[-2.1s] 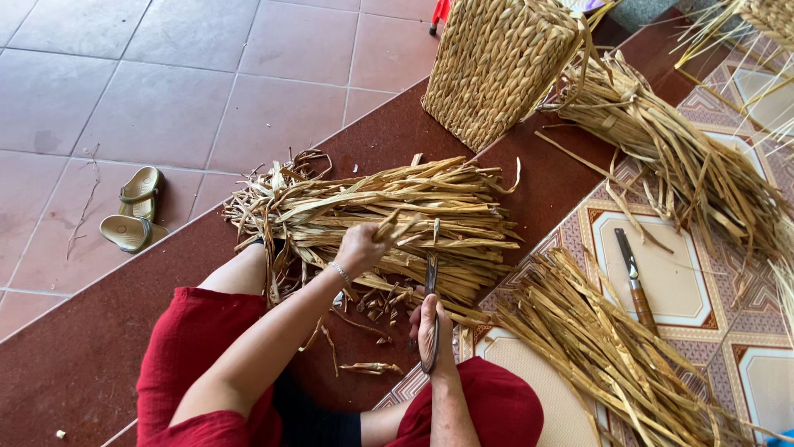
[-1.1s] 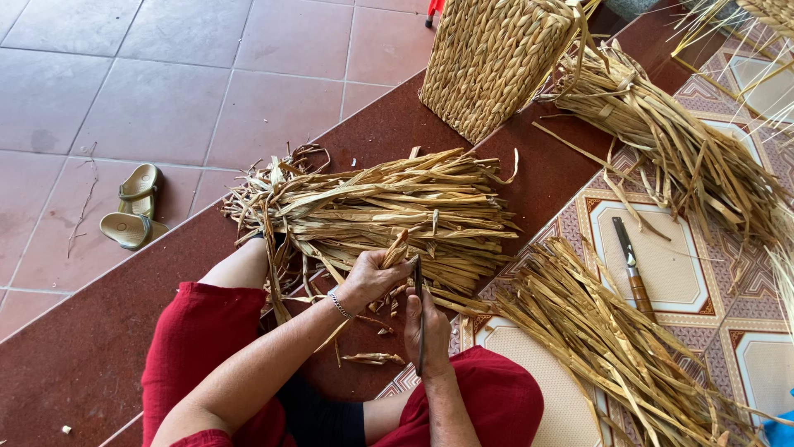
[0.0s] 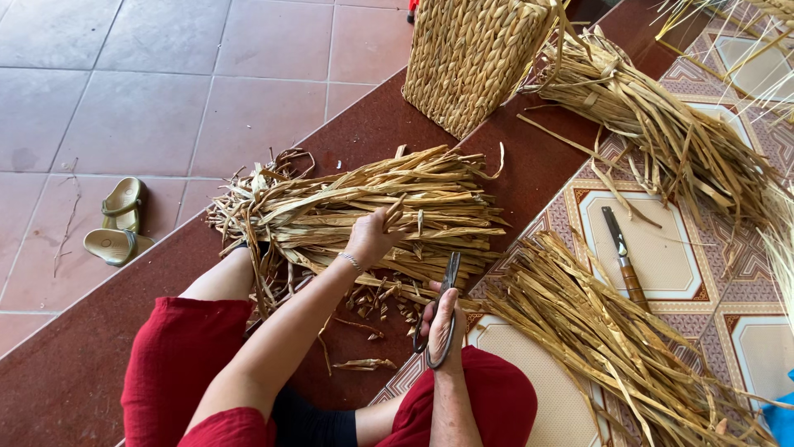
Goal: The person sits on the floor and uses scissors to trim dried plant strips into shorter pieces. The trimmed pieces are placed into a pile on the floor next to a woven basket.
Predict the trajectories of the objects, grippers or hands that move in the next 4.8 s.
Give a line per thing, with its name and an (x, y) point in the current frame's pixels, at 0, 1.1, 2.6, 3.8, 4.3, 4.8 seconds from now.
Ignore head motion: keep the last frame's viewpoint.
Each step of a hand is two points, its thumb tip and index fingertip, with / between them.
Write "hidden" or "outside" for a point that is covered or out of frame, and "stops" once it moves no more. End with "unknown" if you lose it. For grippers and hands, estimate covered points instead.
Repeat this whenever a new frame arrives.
metal scissors: (443, 305) (464, 305) (418, 327) (398, 323) stops
handful of dried plant strips: (362, 242) (371, 254) (337, 294) (344, 302) stops
left hand: (404, 233)/(393, 221) (400, 245)/(399, 241) (372, 268)/(378, 272) (385, 290)/(391, 289) (384, 286)/(391, 285) (387, 292)/(393, 290)
right hand: (455, 292)/(430, 285) (477, 293)/(453, 285) (384, 325)/(402, 299) (396, 317)/(385, 304) stops

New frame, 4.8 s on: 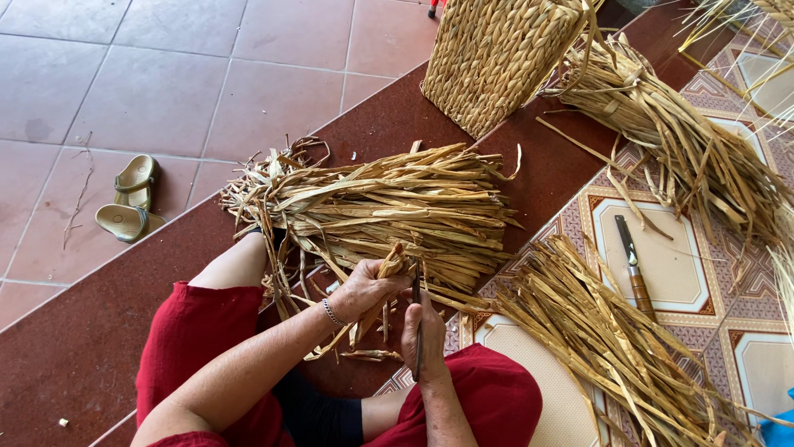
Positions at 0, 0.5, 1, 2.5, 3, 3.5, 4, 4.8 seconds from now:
metal scissors: (417, 315) (426, 307) (465, 303) (428, 311) (424, 311) (451, 300) (403, 327) (433, 307)
handful of dried plant strips: (367, 287) (371, 289) (396, 242) (372, 281) (365, 280) (361, 282) (353, 261) (376, 311)
left hand: (407, 281)/(413, 279) (409, 288)/(416, 284) (436, 238)/(427, 223) (415, 274)/(410, 272) (407, 273)/(408, 272) (406, 280)/(400, 284) (394, 260)/(393, 240) (413, 330)/(421, 316)
right hand: (418, 305)/(408, 291) (431, 301)/(418, 285) (487, 289)/(453, 282) (425, 297)/(421, 286) (422, 299)/(411, 284) (463, 287)/(430, 290) (402, 333)/(414, 318) (422, 300)/(416, 296)

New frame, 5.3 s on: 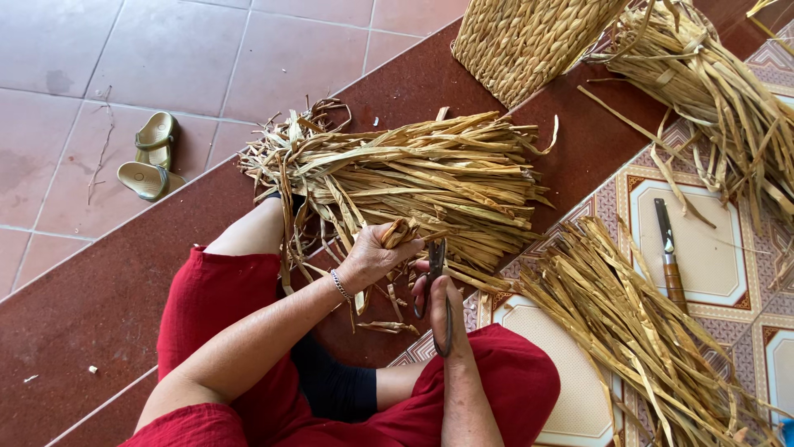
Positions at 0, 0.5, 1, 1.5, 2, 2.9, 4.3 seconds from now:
metal scissors: (437, 288) (438, 286) (522, 292) (558, 297) (525, 284) (440, 285) (429, 283)
handful of dried plant strips: (370, 255) (373, 256) (383, 248) (437, 261) (416, 248) (384, 253) (374, 250)
left hand: (419, 247)/(418, 245) (420, 254)/(417, 253) (431, 255)/(428, 242) (462, 266)/(461, 266) (456, 240)/(446, 235) (431, 242)/(428, 241) (419, 237)/(419, 240)
right hand: (446, 276)/(419, 263) (435, 273)/(426, 266) (552, 284)/(511, 267) (599, 294)/(556, 272) (540, 275)/(512, 262) (437, 269)/(435, 255) (429, 272)/(422, 256)

